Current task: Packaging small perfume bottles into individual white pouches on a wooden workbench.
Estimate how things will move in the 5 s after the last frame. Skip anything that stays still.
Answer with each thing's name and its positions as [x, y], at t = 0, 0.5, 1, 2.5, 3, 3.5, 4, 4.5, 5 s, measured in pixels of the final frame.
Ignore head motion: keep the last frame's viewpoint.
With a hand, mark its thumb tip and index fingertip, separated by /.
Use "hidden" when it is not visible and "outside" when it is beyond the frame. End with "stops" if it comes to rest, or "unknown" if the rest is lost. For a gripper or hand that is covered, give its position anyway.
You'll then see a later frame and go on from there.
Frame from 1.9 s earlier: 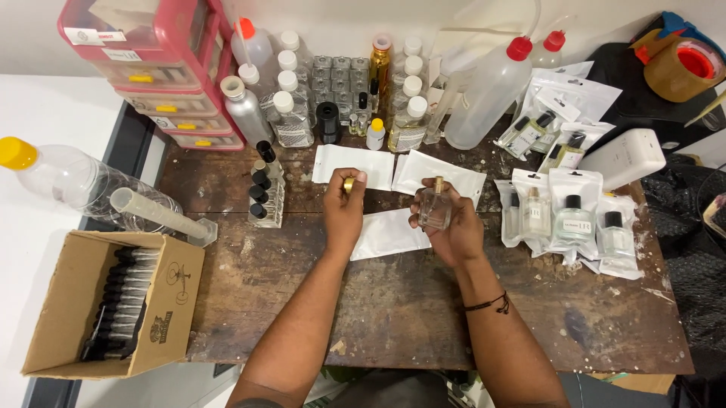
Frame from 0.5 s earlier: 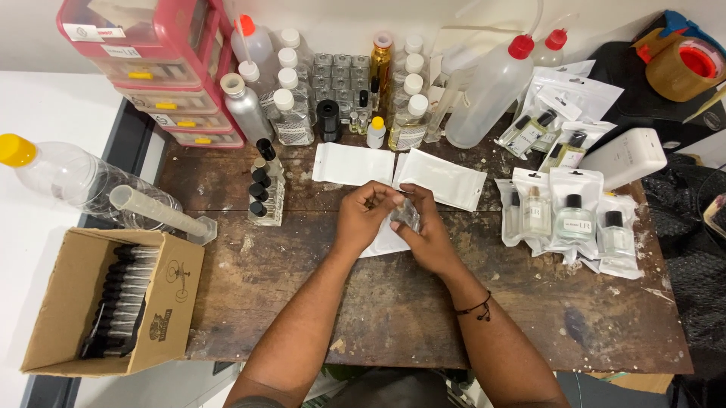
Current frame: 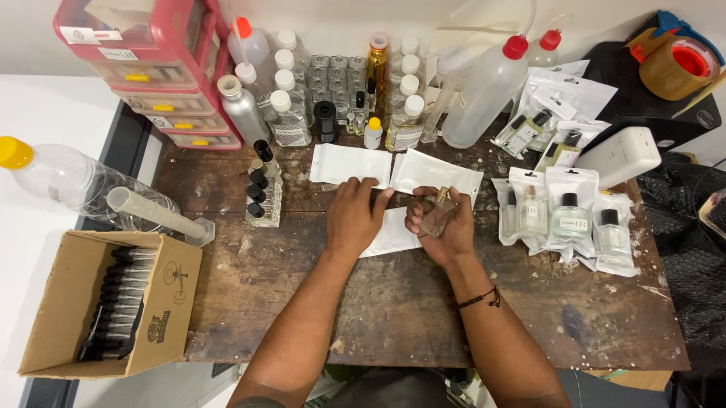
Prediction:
clear glass perfume bottle: [438, 215] [441, 214] [434, 217] [389, 208] [376, 209] [375, 206] [385, 209] [422, 211] [451, 195]
left hand: [388, 192]/[376, 186] [350, 177]/[372, 170] [304, 171]/[356, 156] [373, 186]/[401, 194] [367, 188]/[381, 191] [367, 187]/[380, 191] [374, 189]/[397, 192] [393, 199]/[411, 199] [374, 213]/[366, 198]
right hand: [453, 189]/[415, 189] [458, 184]/[425, 199] [439, 192]/[419, 206] [420, 216]/[421, 188] [519, 221]/[519, 186] [503, 225]/[511, 179] [462, 194]/[463, 188] [401, 221]/[415, 193] [441, 195]/[458, 171]

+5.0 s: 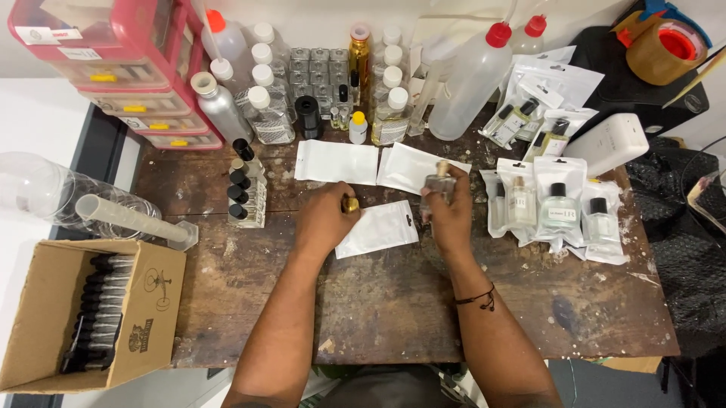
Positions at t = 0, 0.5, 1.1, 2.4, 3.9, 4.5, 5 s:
clear glass perfume bottle: [438, 189] [391, 216] [394, 219] [425, 192] [416, 193] [409, 194] [403, 198]
gold perfume cap: [352, 204] [382, 196] [395, 203] [448, 175] [442, 182] [435, 183] [427, 184]
white pouch with clear front: [377, 229] [377, 229] [377, 229] [381, 209] [392, 209] [386, 210] [381, 224]
left hand: [360, 211]/[352, 196] [384, 204]/[377, 185] [388, 200]/[382, 192] [404, 221]/[392, 181] [406, 221]/[394, 185] [400, 217]/[390, 182] [399, 216]/[393, 182]
right hand: [427, 190]/[444, 165] [376, 232]/[388, 175] [384, 223]/[387, 191] [432, 181]/[460, 167] [426, 180]/[457, 183] [417, 187]/[452, 185] [414, 188]/[444, 180]

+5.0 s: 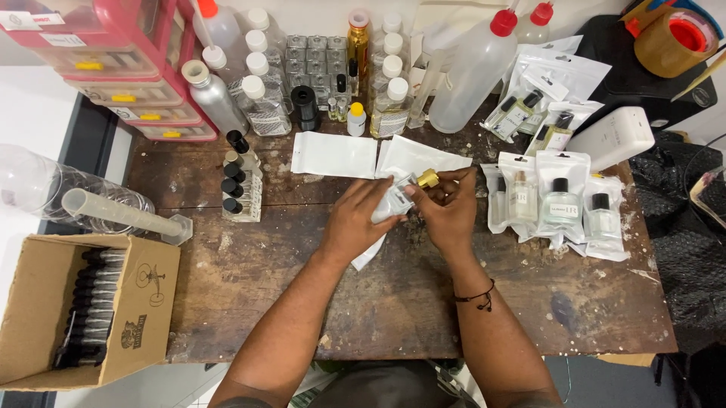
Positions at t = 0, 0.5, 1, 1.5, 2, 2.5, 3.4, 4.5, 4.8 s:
clear glass perfume bottle: [403, 193] [402, 196] [396, 195] [399, 189] [388, 197] [399, 193] [401, 193] [391, 202] [387, 204]
gold perfume cap: [428, 179] [425, 180] [416, 175] [422, 172] [405, 181] [421, 172] [423, 172] [410, 180] [403, 183]
white pouch with clear front: [380, 221] [381, 225] [379, 229] [385, 212] [374, 225] [370, 232] stops
left hand: [398, 212]/[392, 176] [398, 220]/[402, 172] [399, 221]/[393, 167] [405, 230]/[379, 191] [389, 224]/[372, 201] [385, 208]/[382, 190] [388, 207]/[379, 191] [392, 221]/[387, 203] [394, 217]/[391, 204]
right hand: [414, 183]/[445, 175] [408, 190]/[437, 175] [402, 190]/[425, 168] [408, 185]/[433, 168] [394, 198]/[416, 178] [410, 187]/[430, 168] [411, 187]/[432, 165] [406, 191]/[419, 173] [408, 186]/[409, 176]

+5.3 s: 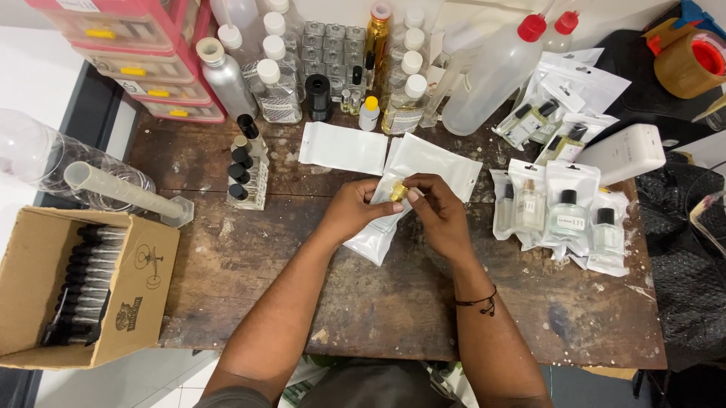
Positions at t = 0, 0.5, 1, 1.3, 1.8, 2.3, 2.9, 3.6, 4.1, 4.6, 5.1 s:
clear glass perfume bottle: [386, 215] [387, 219] [384, 225] [382, 233] [385, 228] [389, 223] [390, 221] [391, 219] [389, 214] [412, 225] [489, 282]
gold perfume cap: [399, 192] [402, 197] [395, 200] [395, 204] [393, 211] [395, 205] [394, 200] [395, 198] [391, 193] [411, 204] [492, 262]
white pouch with clear front: [380, 221] [383, 224] [384, 221] [385, 220] [391, 212] [393, 212] [394, 207] [392, 209] [391, 203] [411, 213] [491, 267]
left hand: [404, 208]/[400, 192] [408, 215]/[405, 195] [406, 215]/[403, 186] [406, 217]/[404, 185] [400, 194]/[398, 185] [393, 189]/[389, 184] [384, 181]/[379, 176] [386, 186]/[388, 178] [371, 179]/[374, 169] [389, 189]/[392, 183] [434, 236]/[438, 224]
right hand: [413, 191]/[407, 183] [417, 192]/[415, 188] [406, 203]/[403, 197] [404, 203]/[401, 214] [412, 195]/[416, 191] [408, 194]/[409, 196] [406, 190]/[406, 184] [411, 193]/[406, 190] [418, 190]/[413, 178] [409, 227]/[445, 192] [468, 281]/[507, 263]

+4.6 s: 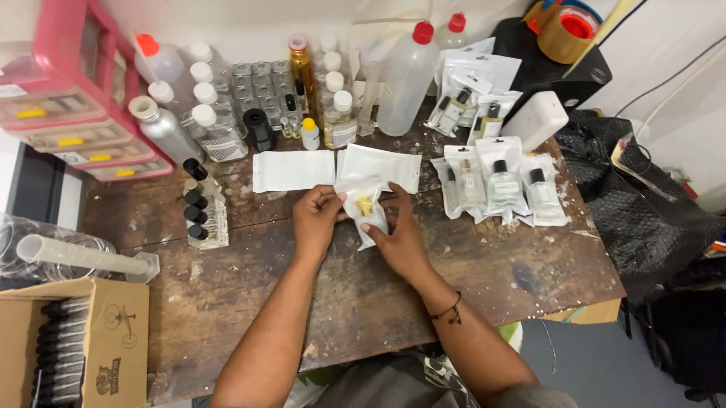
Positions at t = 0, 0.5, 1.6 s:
clear glass perfume bottle: [370, 223] [450, 256] [538, 195]
gold perfume cap: [364, 205] [447, 238] [533, 176]
white pouch with clear front: [366, 213] [448, 243] [535, 181]
left hand: [342, 196]/[344, 191] [391, 228]/[392, 216] [386, 229]/[388, 217]
right hand: [366, 225]/[391, 186] [431, 261]/[460, 236] [538, 182]/[552, 167]

